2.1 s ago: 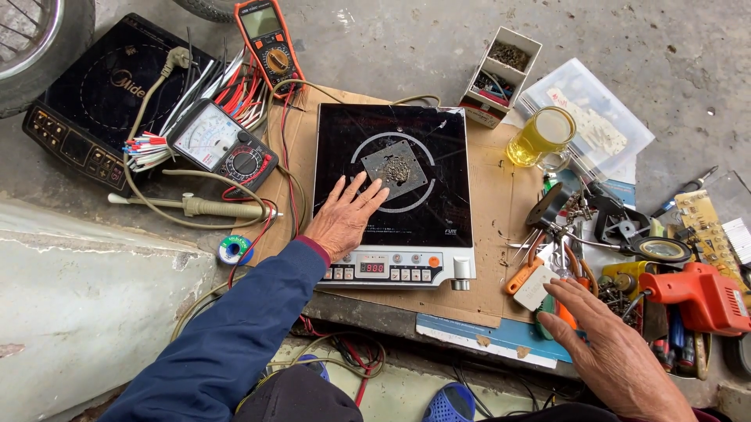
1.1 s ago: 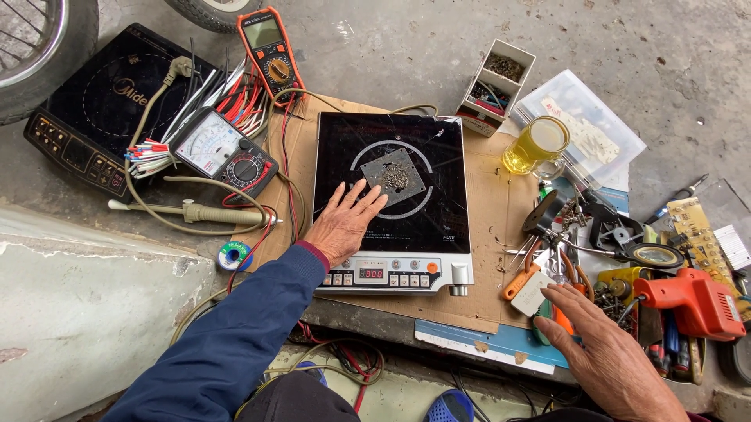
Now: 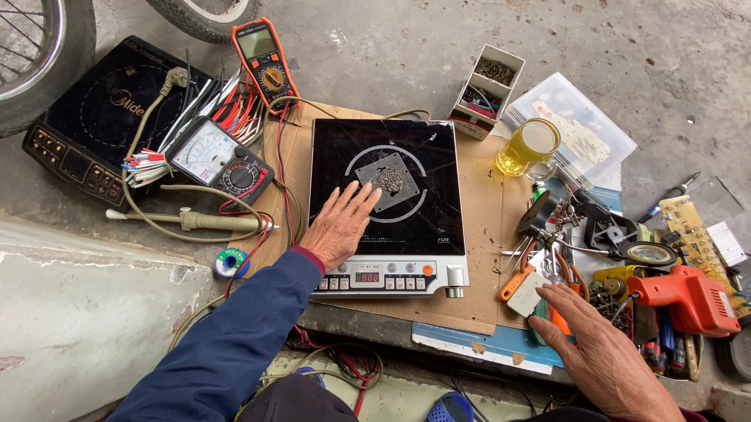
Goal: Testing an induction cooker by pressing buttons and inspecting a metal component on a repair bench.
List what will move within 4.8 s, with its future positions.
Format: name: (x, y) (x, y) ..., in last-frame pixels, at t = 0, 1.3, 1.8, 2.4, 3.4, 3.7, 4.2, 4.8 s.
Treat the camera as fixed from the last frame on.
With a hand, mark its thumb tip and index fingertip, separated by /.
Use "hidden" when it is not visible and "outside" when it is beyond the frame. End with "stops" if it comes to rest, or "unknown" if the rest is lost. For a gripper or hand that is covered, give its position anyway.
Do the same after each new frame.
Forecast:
left hand: (366, 220)/(380, 192) (382, 217)/(359, 153) (381, 216)/(358, 154) (381, 215)/(359, 155) (278, 290)/(293, 315) (212, 295)/(245, 347) (325, 332)/(324, 328) (329, 313)/(297, 298)
right hand: (535, 322)/(536, 286) (538, 323)/(539, 291) (537, 324)/(538, 290) (538, 324)/(538, 291) (524, 348)/(528, 308) (478, 311)/(471, 306) (469, 305)/(457, 301) (471, 288)/(471, 272)

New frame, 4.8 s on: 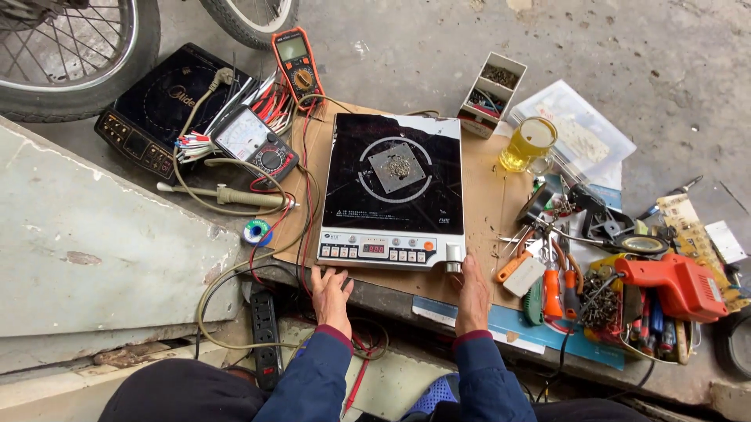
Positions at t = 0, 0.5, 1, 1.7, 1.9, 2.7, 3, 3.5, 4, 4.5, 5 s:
left hand: (341, 276)/(313, 266) (335, 279)/(311, 262) (343, 273)/(324, 261) (382, 281)/(378, 260) stops
right hand: (469, 255)/(471, 247) (464, 256)/(468, 251) (465, 265)/(460, 258) (465, 271)/(459, 264) (466, 270)/(460, 264) (462, 269)/(461, 264) (461, 268)/(462, 264) (446, 269)/(463, 263) (449, 270)/(463, 263) stops

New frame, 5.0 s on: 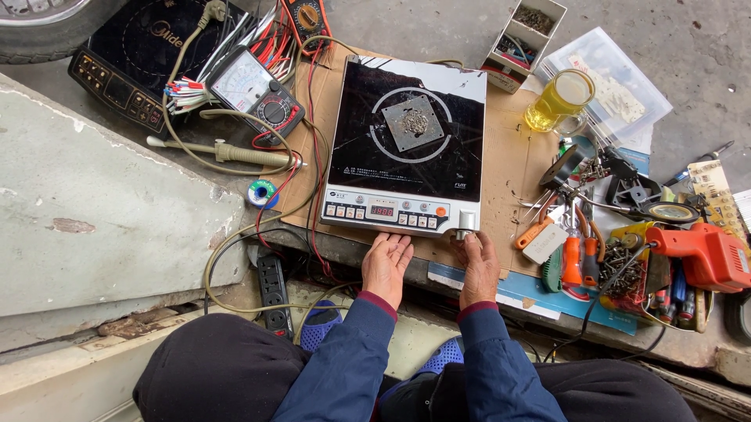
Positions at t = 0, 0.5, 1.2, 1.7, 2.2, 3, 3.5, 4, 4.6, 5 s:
left hand: (398, 246)/(390, 225) (397, 243)/(388, 224) (393, 243)/(392, 223) (394, 242)/(393, 222) (395, 243)/(392, 222) (400, 244)/(387, 224) (400, 247)/(387, 224) (400, 246)/(388, 224) (386, 202)/(398, 167) (353, 131)/(357, 119)
right hand: (468, 234)/(475, 226) (469, 231)/(477, 225) (473, 231)/(472, 225) (484, 232)/(467, 226) (487, 233)/(469, 225) (487, 234)/(474, 226) (485, 235)/(471, 227) (485, 234)/(472, 226) (481, 235)/(464, 225) (486, 231)/(470, 224)

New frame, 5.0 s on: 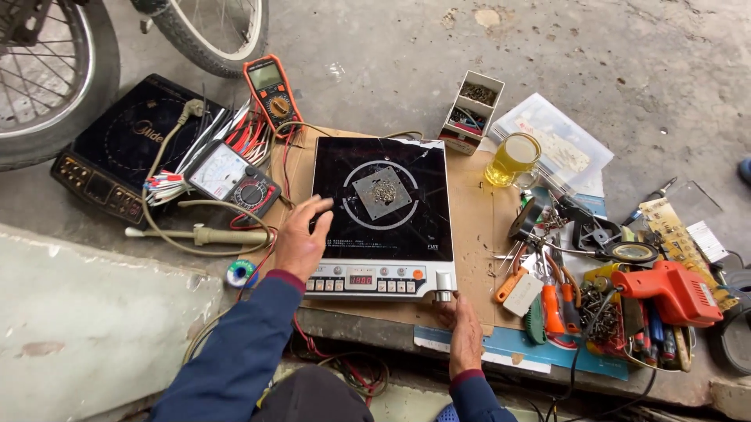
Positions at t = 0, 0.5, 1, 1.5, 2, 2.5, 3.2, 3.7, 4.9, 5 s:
left hand: (328, 215)/(332, 203) (372, 200)/(321, 172) (377, 203)/(322, 174) (378, 205)/(323, 175) (378, 204)/(322, 176) (379, 205)/(323, 177) (288, 233)/(290, 215) (302, 335)/(298, 317) stops
right hand: (465, 296)/(450, 288) (464, 295)/(449, 292) (461, 296)/(450, 291) (466, 293)/(449, 289) (466, 295)/(450, 288) (466, 295)/(450, 288) (461, 292)/(443, 296) (449, 293)/(448, 285) (410, 297)/(415, 270) (410, 296)/(415, 269)

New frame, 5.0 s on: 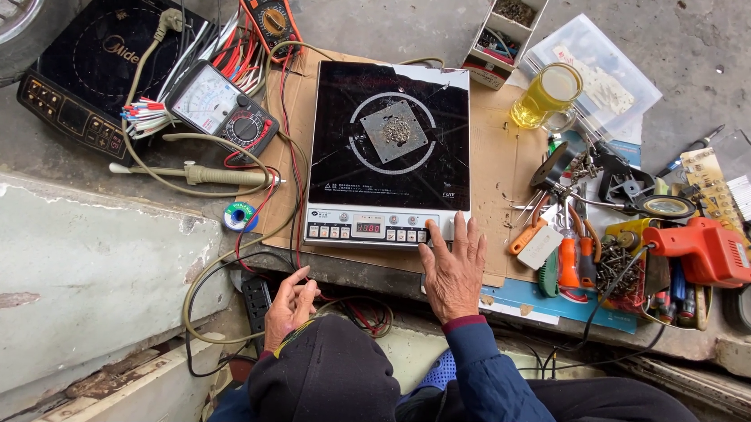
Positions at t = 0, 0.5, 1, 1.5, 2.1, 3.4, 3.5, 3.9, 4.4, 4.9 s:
square gray metal plate with solder bits: (393, 131) (393, 131) (393, 131) (393, 131) (396, 131) (378, 143) (375, 153) (369, 199) (502, 273) (480, 279)
left hand: (311, 285)/(309, 269) (313, 282)/(311, 267) (305, 282)/(310, 264) (381, 169)/(356, 111) (388, 169)/(369, 107) (379, 179)/(354, 117) (377, 188)/(348, 128) (375, 232)/(334, 173) (383, 263)/(366, 201) (364, 283)/(355, 243)
right hand: (423, 249)/(429, 221) (422, 249)/(428, 221) (419, 253)/(430, 223) (428, 206)/(448, 174) (433, 218)/(450, 185) (433, 225)/(451, 193) (431, 226)/(446, 194) (411, 197)/(412, 204) (527, 286)/(526, 283) (502, 290)/(499, 284)

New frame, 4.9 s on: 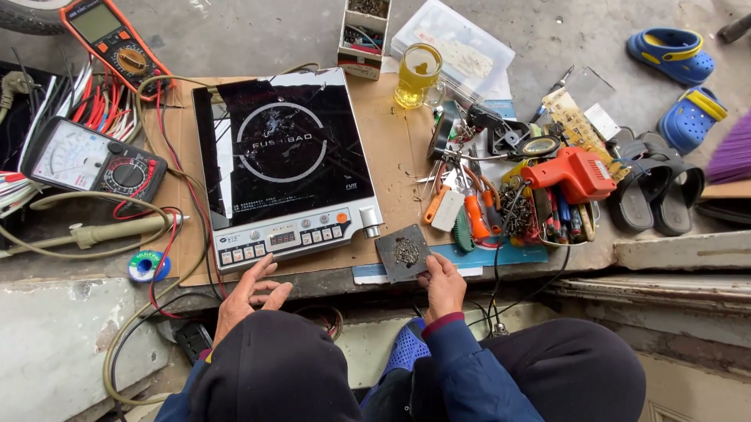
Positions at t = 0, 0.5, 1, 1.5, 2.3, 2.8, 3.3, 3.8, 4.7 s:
square gray metal plate with solder bits: (404, 253) (402, 254) (398, 248) (392, 243) (392, 243) (392, 243) (392, 243) (392, 243) hidden
left hand: (285, 289)/(271, 254) (280, 285)/(266, 262) (275, 285)/(263, 266) (253, 289)/(244, 271) (176, 224)/(203, 275) outside unknown
right hand: (430, 257)/(428, 253) (426, 263)/(429, 257) (423, 254)/(425, 248) (429, 260)/(431, 252) (334, 287)/(321, 318) (216, 269)/(222, 359) unknown

